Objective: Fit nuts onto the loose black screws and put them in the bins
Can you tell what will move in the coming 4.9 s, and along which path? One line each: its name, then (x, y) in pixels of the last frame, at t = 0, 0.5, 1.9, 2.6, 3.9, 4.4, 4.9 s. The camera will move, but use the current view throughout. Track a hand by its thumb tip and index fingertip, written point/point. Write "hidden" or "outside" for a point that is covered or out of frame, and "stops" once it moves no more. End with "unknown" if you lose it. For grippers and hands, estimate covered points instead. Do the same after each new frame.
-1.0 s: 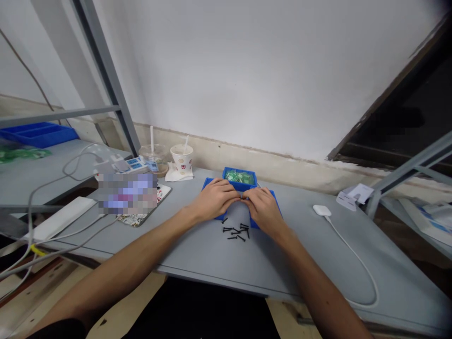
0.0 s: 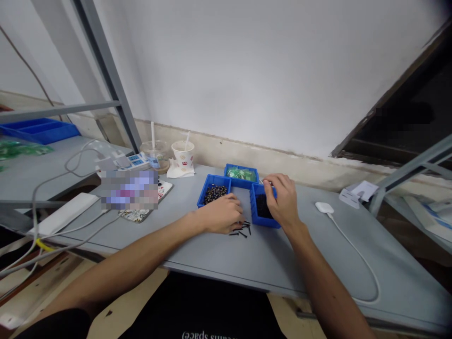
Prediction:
left hand: (242, 226)/(237, 225) (240, 223)/(235, 225) (241, 199)/(240, 198) stops
right hand: (266, 182)/(262, 183) (254, 188)/(251, 189) (244, 199)/(245, 203) (243, 198)/(241, 197) (246, 196)/(246, 200) (244, 198)/(245, 200) (243, 199)/(243, 199)

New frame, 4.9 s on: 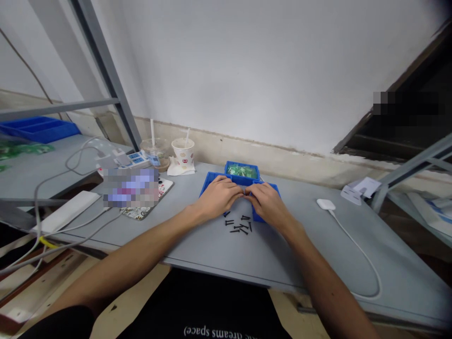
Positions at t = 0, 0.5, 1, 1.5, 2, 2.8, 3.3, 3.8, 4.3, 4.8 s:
black screw: (245, 191) (246, 190) (282, 175) hidden hidden hidden hidden hidden hidden hidden
left hand: (243, 194)/(243, 196) (245, 196)/(244, 196) (247, 213)/(247, 213) (245, 217)/(243, 218) (242, 217)/(244, 217) (243, 207)/(251, 204) (243, 199)/(245, 198) (242, 196)/(242, 196) (243, 191)/(241, 194) (242, 191)/(240, 194)
right hand: (244, 196)/(244, 196) (250, 191)/(246, 192) (283, 178)/(281, 177) (268, 180)/(265, 183) (265, 181)/(262, 184) (261, 183)/(257, 185) (251, 192)/(246, 192) (246, 196)/(244, 197) (249, 191)/(247, 192) (246, 194)/(246, 189)

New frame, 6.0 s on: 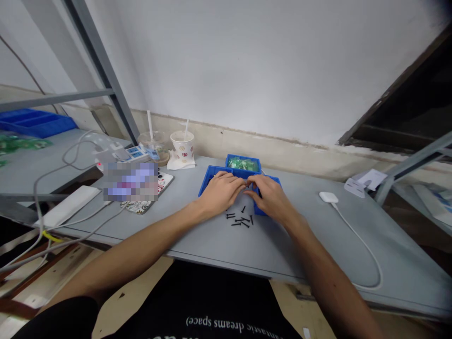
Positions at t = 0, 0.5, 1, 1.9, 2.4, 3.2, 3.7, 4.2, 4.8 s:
black screw: (248, 184) (247, 184) (275, 172) hidden hidden hidden hidden hidden hidden
black screw: (244, 209) (244, 209) hidden hidden (246, 187) (246, 185) stops
left hand: (244, 187)/(243, 189) (245, 187)/(243, 190) (247, 210)/(246, 211) (242, 203)/(243, 201) (243, 192)/(243, 192) (243, 186)/(242, 189) stops
right hand: (246, 189)/(246, 186) (248, 188)/(246, 190) (284, 172)/(277, 174) (250, 187)/(247, 190) (247, 193)/(245, 194) (247, 187)/(248, 189) stops

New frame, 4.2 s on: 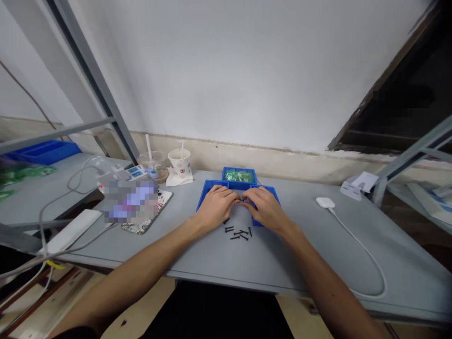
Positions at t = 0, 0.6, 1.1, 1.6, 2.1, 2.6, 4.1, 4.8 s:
black screw: (226, 221) (226, 221) (226, 221) (226, 221) hidden hidden (239, 196) (239, 196)
left hand: (238, 199)/(237, 203) (239, 200)/(238, 202) (243, 204)/(240, 206) (231, 192)/(237, 192) (230, 194)/(237, 195) (231, 196)/(240, 196) (238, 200)/(239, 199) (239, 199)/(238, 198)
right hand: (241, 202)/(242, 202) (240, 201)/(241, 202) (250, 194)/(245, 197) (258, 191)/(253, 194) (235, 218)/(235, 223) (235, 219)/(233, 221) (242, 200)/(238, 197) (240, 200)/(239, 200)

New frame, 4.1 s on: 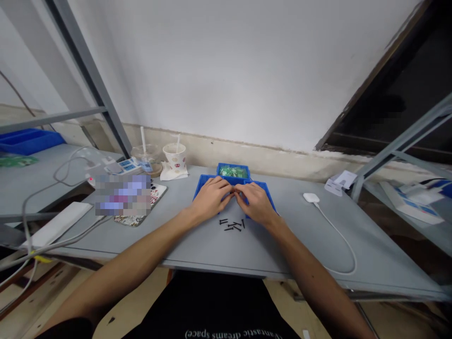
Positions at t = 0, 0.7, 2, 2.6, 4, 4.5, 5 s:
black screw: (234, 189) (234, 189) (234, 187) (236, 187) (252, 182) hidden hidden
left hand: (233, 194)/(233, 193) (234, 192)/(232, 192) (231, 188)/(231, 190) (233, 191)/(234, 191) (236, 195)/(235, 195) (229, 211)/(225, 212) (225, 218)/(223, 219)
right hand: (236, 193)/(232, 191) (234, 193)/(233, 193) (238, 191)/(235, 190) (240, 188)/(237, 191) (254, 183)/(251, 187) (268, 177)/(262, 177) (257, 180)/(253, 182)

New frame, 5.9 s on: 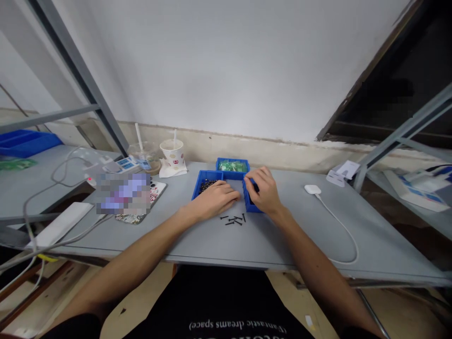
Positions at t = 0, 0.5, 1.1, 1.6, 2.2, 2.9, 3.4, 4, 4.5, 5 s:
left hand: (236, 200)/(238, 202) (234, 190)/(235, 191) (232, 185)/(232, 186) (231, 185)/(231, 185) (232, 186)/(232, 188) (233, 187)/(233, 190) (232, 187)/(233, 189) (234, 205)/(231, 205) (227, 215)/(224, 214) (228, 211)/(227, 211)
right hand: (247, 179)/(244, 182) (241, 184)/(238, 187) (238, 189)/(236, 189) (238, 187)/(236, 188) (237, 187)/(237, 189) (235, 190)/(236, 189) (234, 191)/(234, 189) (264, 167)/(263, 174) (253, 171)/(254, 176) (247, 176)/(248, 181)

